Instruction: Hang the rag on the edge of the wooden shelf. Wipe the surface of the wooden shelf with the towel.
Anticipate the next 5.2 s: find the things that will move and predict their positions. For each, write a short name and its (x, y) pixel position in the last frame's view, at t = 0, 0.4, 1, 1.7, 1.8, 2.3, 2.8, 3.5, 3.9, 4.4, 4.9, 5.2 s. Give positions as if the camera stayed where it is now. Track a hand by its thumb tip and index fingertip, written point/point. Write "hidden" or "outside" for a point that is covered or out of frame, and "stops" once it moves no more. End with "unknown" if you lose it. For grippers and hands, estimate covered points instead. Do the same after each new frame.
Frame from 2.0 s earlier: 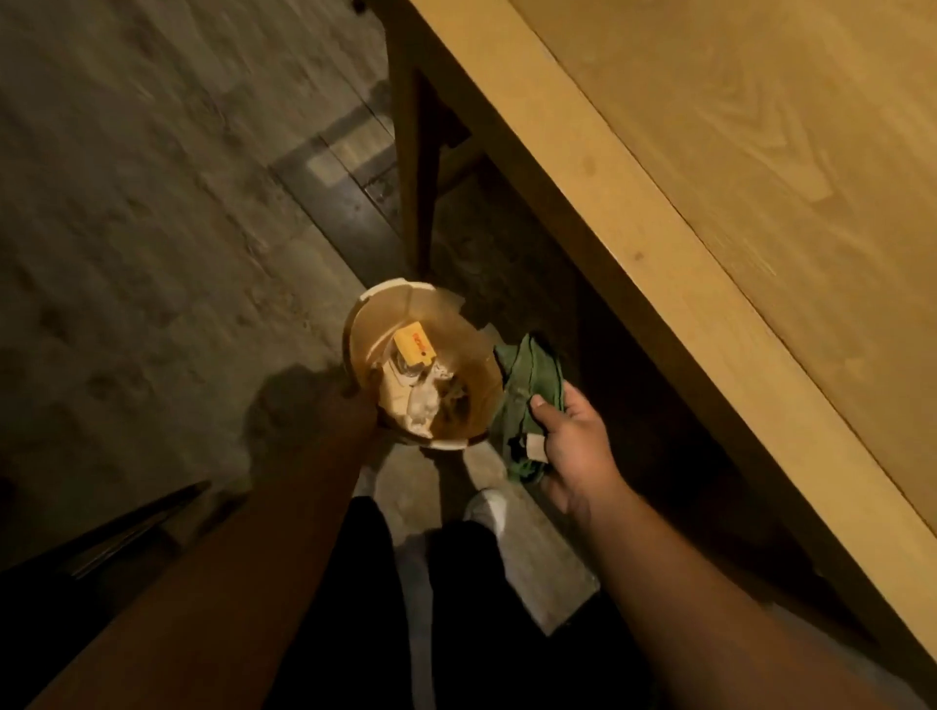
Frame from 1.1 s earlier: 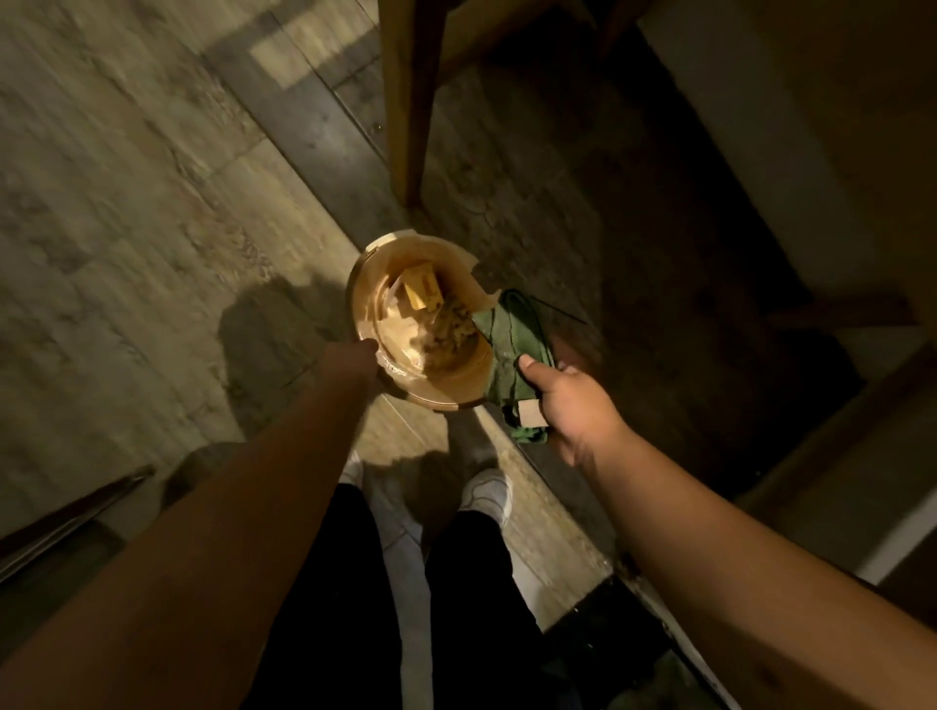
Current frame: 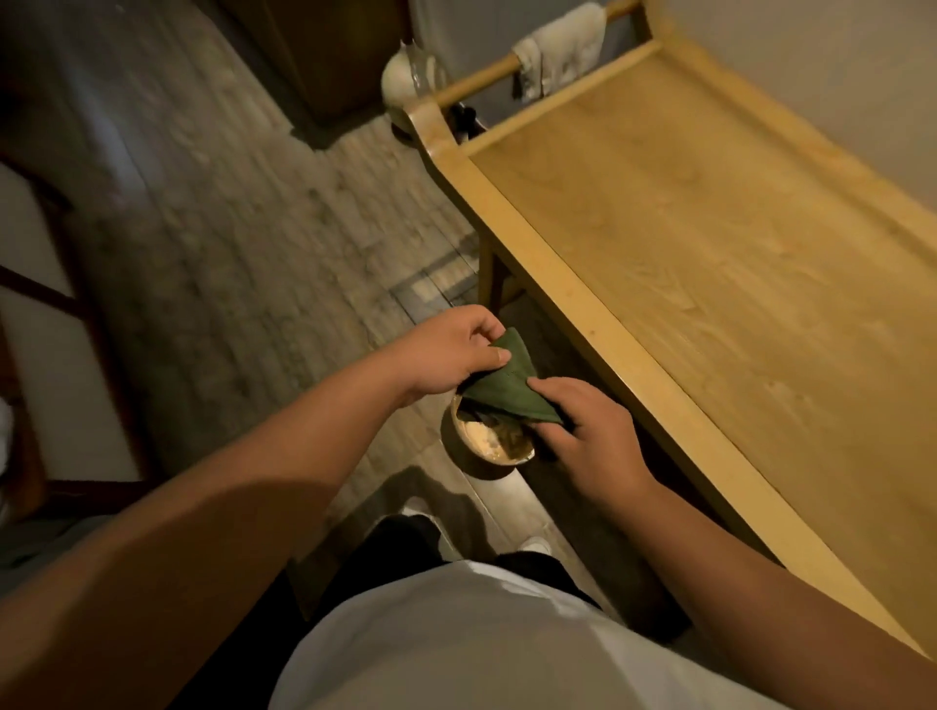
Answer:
dark green rag: (508, 385) (411, 349) (333, 246) (364, 123) (387, 106) (465, 17) (483, 83) (471, 104) (477, 102) (465, 117) stops
left hand: (502, 353)/(506, 345) (391, 294)/(410, 280) (281, 220)/(292, 184) (343, 77)/(362, 67) (349, 52)/(366, 54) outside (442, 47)/(451, 51) (438, 80)/(471, 72) (435, 94)/(470, 88) (506, 52)/(533, 38) (520, 57)/(551, 34) (540, 10)/(548, 12)
right hand: (531, 418)/(527, 377) (433, 320)/(411, 324) (353, 195)/(327, 207) (383, 114)/(380, 94) (418, 99)/(413, 66) outside/(482, 2) (469, 92)/(478, 88) (459, 83)/(478, 88) (463, 80)/(498, 62) (521, 61)/(556, 46) (542, 59)/(571, 37) (574, 38)/(584, 10)

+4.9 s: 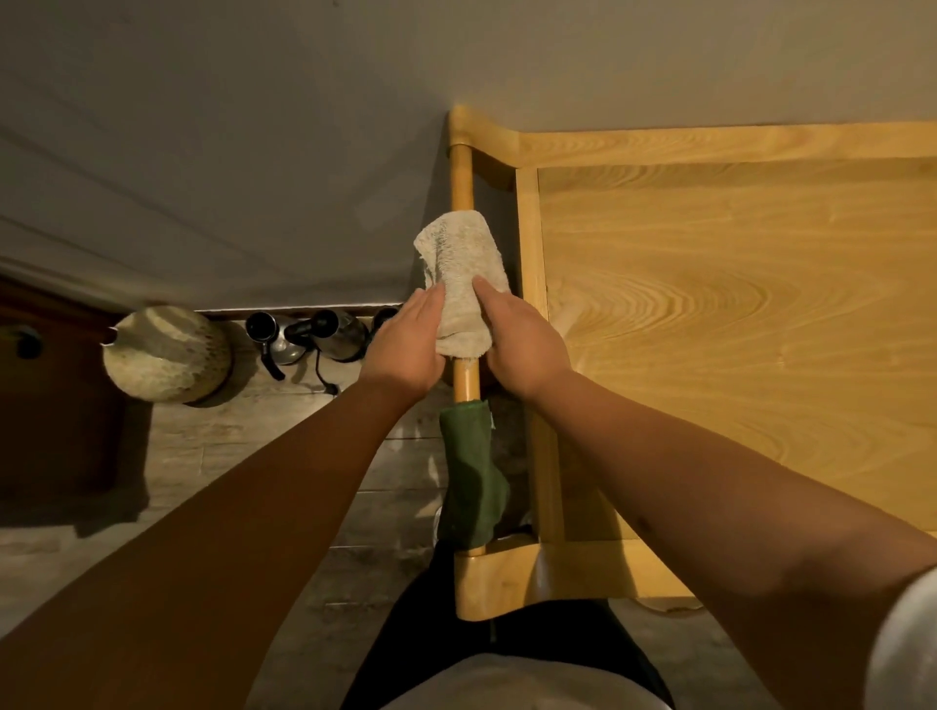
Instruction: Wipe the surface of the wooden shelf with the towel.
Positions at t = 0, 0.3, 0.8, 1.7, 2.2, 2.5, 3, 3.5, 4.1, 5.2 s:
off-white frayed towel: (461, 281) (467, 267) (624, 314) (630, 502) (611, 400) (590, 255) (580, 184) (608, 340) (675, 523) (688, 206)
left hand: (436, 344)/(437, 284) (440, 302)/(448, 291) (577, 348)/(602, 323) (545, 374)/(527, 314) (529, 296)/(493, 245) (528, 304)/(490, 258) (525, 306)/(487, 260) (502, 305)/(483, 259) (635, 340)/(619, 291) (626, 339)/(616, 292)
right hand: (480, 332)/(479, 275) (526, 297)/(495, 253) (724, 358)/(690, 300) (577, 545)/(612, 455) (561, 400)/(591, 343) (544, 247)/(573, 204) (538, 173)/(557, 137) (577, 339)/(583, 294) (628, 522)/(659, 455) (649, 186)/(671, 149)

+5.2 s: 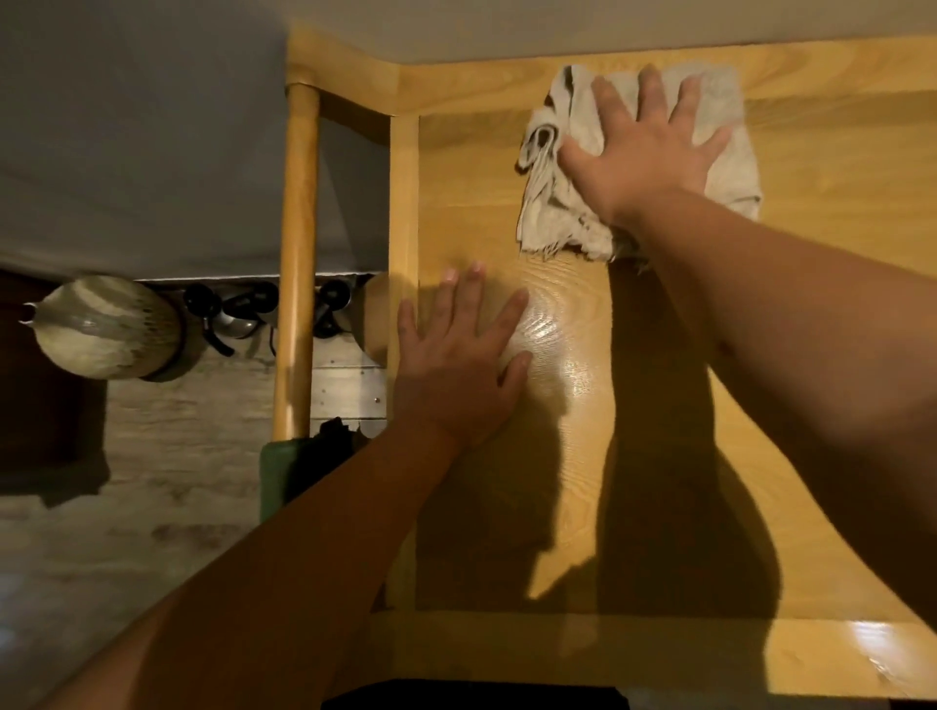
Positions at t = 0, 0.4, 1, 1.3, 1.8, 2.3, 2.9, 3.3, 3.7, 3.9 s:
off-white frayed towel: (640, 164) (645, 175) (701, 581) (698, 569) (780, 341) (765, 168) (762, 178) (858, 559) (936, 530) (934, 368)
left hand: (520, 352)/(512, 289) (524, 353)/(517, 292) (541, 349)/(517, 293) (674, 338)/(650, 271) (659, 347)/(650, 278) (671, 337)/(657, 270) (662, 334)/(647, 269) (670, 322)/(635, 270) (848, 356)/(818, 283) (829, 354)/(803, 288)
right hand: (563, 139)/(605, 84) (569, 186)/(605, 116) (639, 575)/(671, 504) (637, 563)/(678, 496) (707, 322)/(745, 262) (702, 168)/(732, 107) (713, 188)/(717, 130) (793, 582)/(797, 508) (884, 529)/(886, 445) (878, 359)/(880, 291)

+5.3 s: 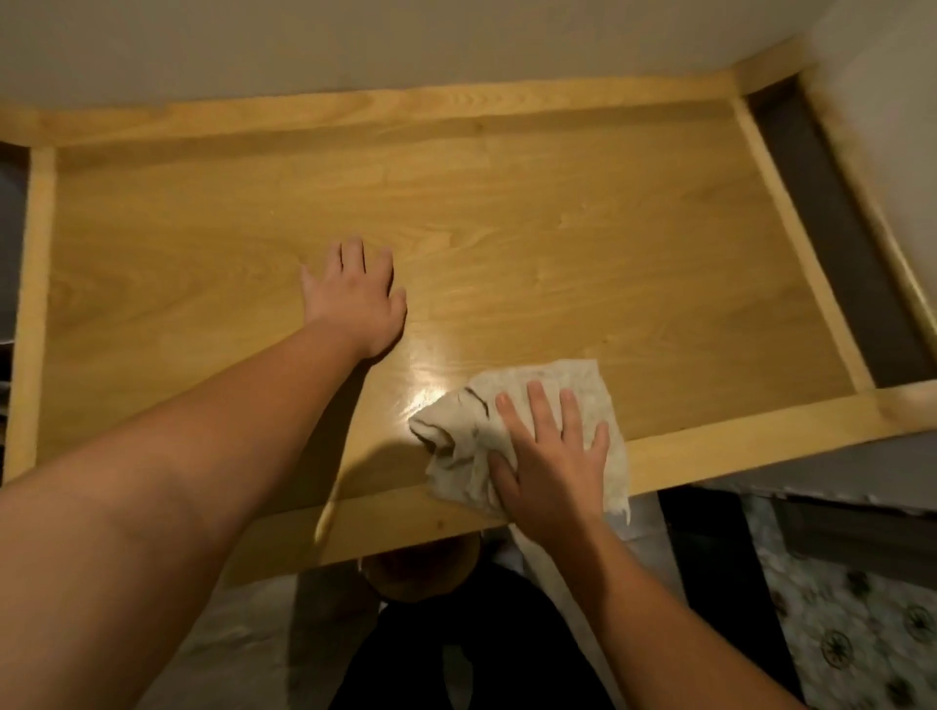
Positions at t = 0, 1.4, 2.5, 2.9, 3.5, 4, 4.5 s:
off-white frayed towel: (527, 439) (529, 197) (587, 186) (562, 117) (628, 247) (705, 379) (677, 155)
left hand: (400, 284)/(378, 253) (458, 252)/(449, 226) (543, 242)/(512, 202) (550, 244)/(513, 201) (542, 244)/(514, 204) (648, 257)/(626, 217) (638, 257)/(619, 218)
right hand: (491, 458)/(501, 403) (502, 200)/(502, 165) (555, 181)/(559, 147) (532, 108)/(536, 79) (606, 252)/(603, 215) (684, 381)/(682, 341) (653, 148)/(656, 117)

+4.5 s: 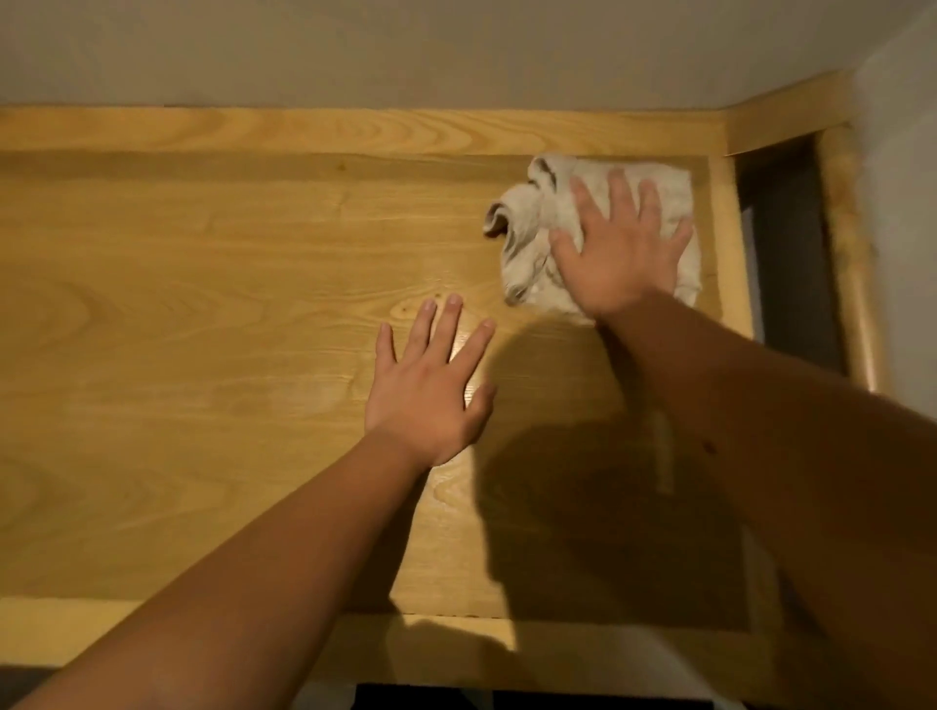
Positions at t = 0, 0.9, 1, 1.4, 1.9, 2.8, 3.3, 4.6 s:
off-white frayed towel: (596, 237) (617, 427) (644, 508) (679, 405) (660, 167) (634, 519) (623, 581) (579, 578)
left hand: (490, 377)/(484, 316) (486, 378)/(474, 325) (529, 349)/(499, 317) (604, 338)/(576, 273) (600, 333)/(572, 276) (556, 488)/(517, 419) (560, 531)/(518, 480) (503, 538)/(494, 542)
right hand: (556, 227)/(581, 179) (589, 455)/(594, 391) (612, 524)/(628, 461) (641, 400)/(654, 339) (631, 157)/(643, 108) (581, 556)/(602, 473) (671, 616)/(705, 543) (668, 522)/(684, 554)

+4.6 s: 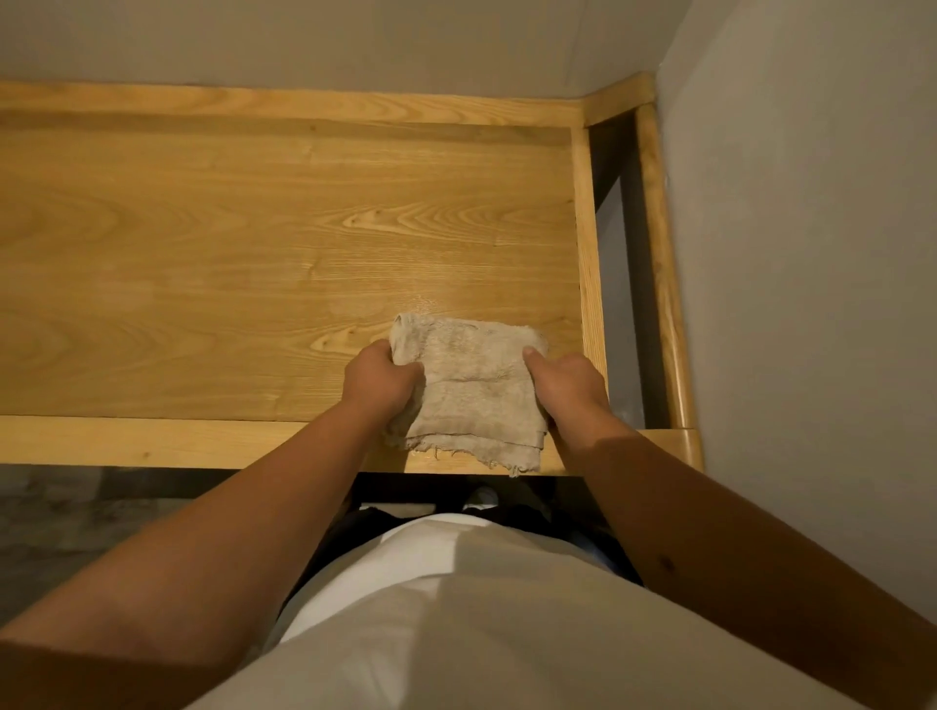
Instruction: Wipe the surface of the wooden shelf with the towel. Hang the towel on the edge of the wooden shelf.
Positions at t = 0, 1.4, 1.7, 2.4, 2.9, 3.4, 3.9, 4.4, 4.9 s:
off-white frayed towel: (468, 391) (257, 447) (40, 567) outside outside outside outside outside outside
left hand: (415, 362)/(408, 363) (161, 438)/(157, 425) outside outside outside outside outside outside outside
right hand: (527, 347)/(545, 379) (322, 429)/(307, 378) (111, 516)/(54, 474) outside outside outside outside outside outside

